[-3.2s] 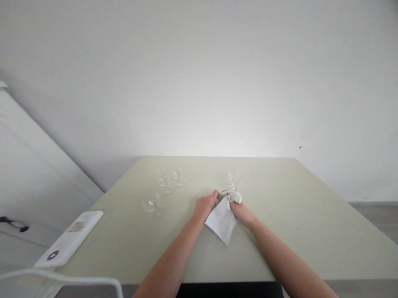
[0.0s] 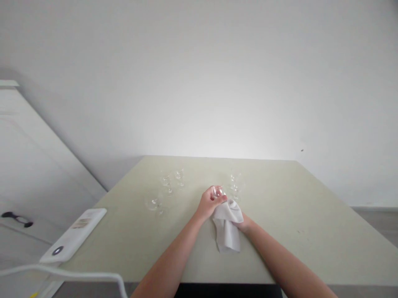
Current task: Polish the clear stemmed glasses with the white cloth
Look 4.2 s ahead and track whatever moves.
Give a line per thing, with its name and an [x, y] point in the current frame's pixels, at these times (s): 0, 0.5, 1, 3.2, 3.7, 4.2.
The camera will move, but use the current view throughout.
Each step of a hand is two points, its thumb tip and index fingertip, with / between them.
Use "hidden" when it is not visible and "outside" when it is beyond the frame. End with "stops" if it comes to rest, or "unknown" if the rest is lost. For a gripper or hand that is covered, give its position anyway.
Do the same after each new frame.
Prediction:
white cloth: [228, 223] [230, 228] [225, 214] hidden hidden [229, 239]
clear stemmed glass: [218, 195] [221, 196] [210, 188] [220, 199] stops
left hand: [226, 196]/[222, 188] [228, 200]/[225, 189] [215, 189]/[210, 179] [229, 202]/[220, 187] stops
right hand: [222, 212]/[219, 211] [224, 213]/[220, 211] [223, 201]/[217, 203] unknown

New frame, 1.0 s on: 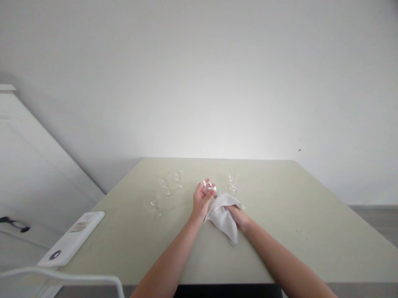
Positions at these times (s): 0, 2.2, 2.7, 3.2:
white cloth: [224, 215] hidden hidden [228, 240]
clear stemmed glass: [209, 190] [219, 200] stops
left hand: [214, 190]/[209, 180] [228, 202]/[219, 188] stops

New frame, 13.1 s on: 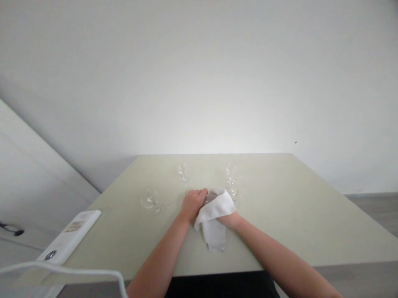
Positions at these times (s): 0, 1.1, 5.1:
left hand: [205, 196]/[206, 197] [207, 202]/[210, 200] [208, 191]/[211, 187]
right hand: [208, 208]/[207, 200] [210, 206]/[212, 209] unknown

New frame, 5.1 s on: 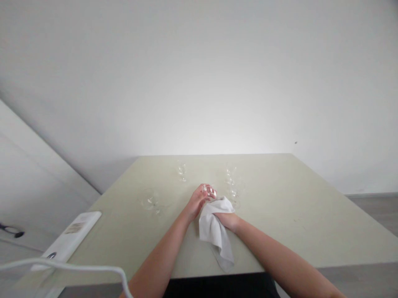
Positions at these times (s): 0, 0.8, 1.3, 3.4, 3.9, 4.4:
left hand: [208, 191]/[211, 188] [207, 193]/[212, 189] [209, 194]/[212, 189] [212, 199]/[218, 198] stops

